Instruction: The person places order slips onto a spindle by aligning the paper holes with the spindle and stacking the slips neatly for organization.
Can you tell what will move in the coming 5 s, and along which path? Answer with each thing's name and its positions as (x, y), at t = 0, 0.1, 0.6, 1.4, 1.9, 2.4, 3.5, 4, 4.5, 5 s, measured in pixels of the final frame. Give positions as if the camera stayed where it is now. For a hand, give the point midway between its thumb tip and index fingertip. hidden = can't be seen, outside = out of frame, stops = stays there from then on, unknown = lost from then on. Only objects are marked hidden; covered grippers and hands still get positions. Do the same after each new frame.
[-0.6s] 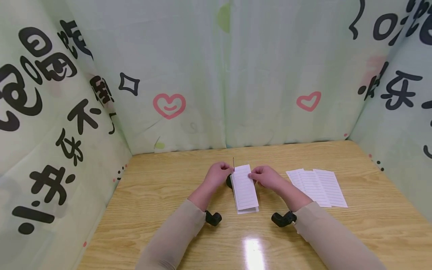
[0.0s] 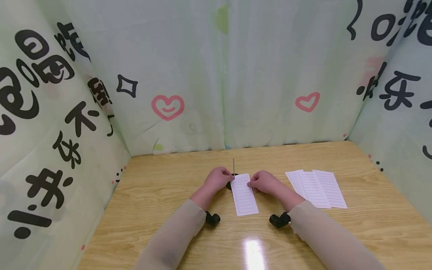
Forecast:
white lined order slip: (331, 189) (331, 189) (331, 189) (331, 189) (331, 189) (331, 189) hidden hidden hidden (329, 170)
right hand: (255, 185) (255, 185) (256, 185) (274, 181) (291, 178) (317, 174) unknown

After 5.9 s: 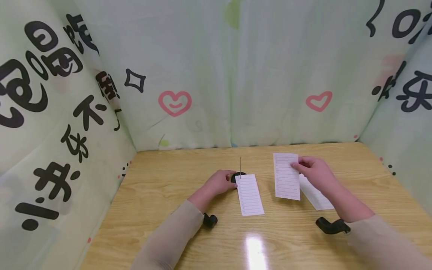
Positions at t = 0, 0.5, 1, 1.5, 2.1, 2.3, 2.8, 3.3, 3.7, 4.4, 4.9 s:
white lined order slip: (287, 176) (265, 178) (260, 178) (253, 177) (252, 176) (251, 175) (249, 176) (249, 176) (249, 176) (248, 189) (251, 195)
left hand: (242, 178) (242, 178) (241, 177) (238, 172) (240, 155) (243, 154) (245, 159) (245, 157) (245, 157) (244, 170) (243, 178)
right hand: (295, 163) (273, 164) (268, 164) (262, 163) (260, 162) (259, 161) (257, 161) (256, 162) (257, 162) (259, 177) (259, 183)

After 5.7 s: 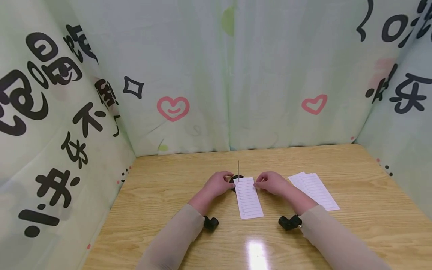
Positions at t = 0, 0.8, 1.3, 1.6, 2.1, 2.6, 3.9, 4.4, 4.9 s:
white lined order slip: (319, 191) (319, 191) (319, 191) (319, 191) (319, 191) (318, 191) (314, 187) (286, 181) (260, 182)
right hand: (261, 184) (304, 177) (317, 177) (317, 178) (316, 178) (318, 181) (324, 174) (295, 168) (269, 167)

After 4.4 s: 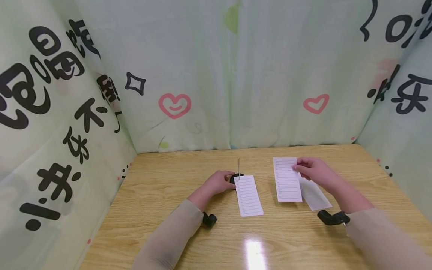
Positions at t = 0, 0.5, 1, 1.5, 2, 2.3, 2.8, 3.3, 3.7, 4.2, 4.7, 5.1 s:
white lined order slip: (288, 179) (261, 180) (255, 178) (249, 176) (247, 175) (247, 175) (247, 175) (246, 176) (247, 181) (249, 192) (249, 196) (249, 196)
left hand: (241, 179) (241, 179) (239, 175) (238, 156) (245, 158) (245, 158) (245, 157) (243, 158) (242, 163) (242, 174) (241, 178) (240, 178)
right hand: (296, 167) (270, 166) (264, 164) (259, 161) (257, 161) (257, 161) (256, 161) (255, 162) (256, 167) (258, 177) (257, 183) (258, 182)

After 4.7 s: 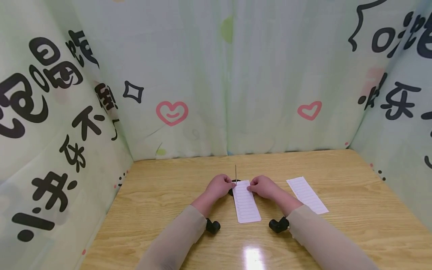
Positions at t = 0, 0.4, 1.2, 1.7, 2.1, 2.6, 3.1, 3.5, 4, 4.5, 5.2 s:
white lined order slip: (307, 195) (307, 195) (307, 195) (307, 195) (307, 195) (310, 193) (308, 194) (301, 193) (291, 191) (275, 185) (258, 182)
right hand: (254, 188) (255, 187) (284, 180) (307, 179) (306, 181) (306, 183) (309, 184) (310, 181) (301, 176) (285, 170) (266, 166)

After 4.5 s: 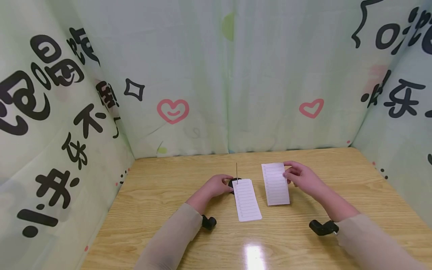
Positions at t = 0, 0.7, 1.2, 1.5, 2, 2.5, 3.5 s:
white lined order slip: (275, 184) (256, 181) (249, 180) (247, 180) (247, 178) (247, 178) (247, 184)
left hand: (239, 183) (238, 183) (234, 170) (237, 161) (244, 162) (244, 163) (241, 165)
right hand: (286, 168) (267, 164) (261, 163) (259, 162) (258, 161) (258, 161) (257, 165)

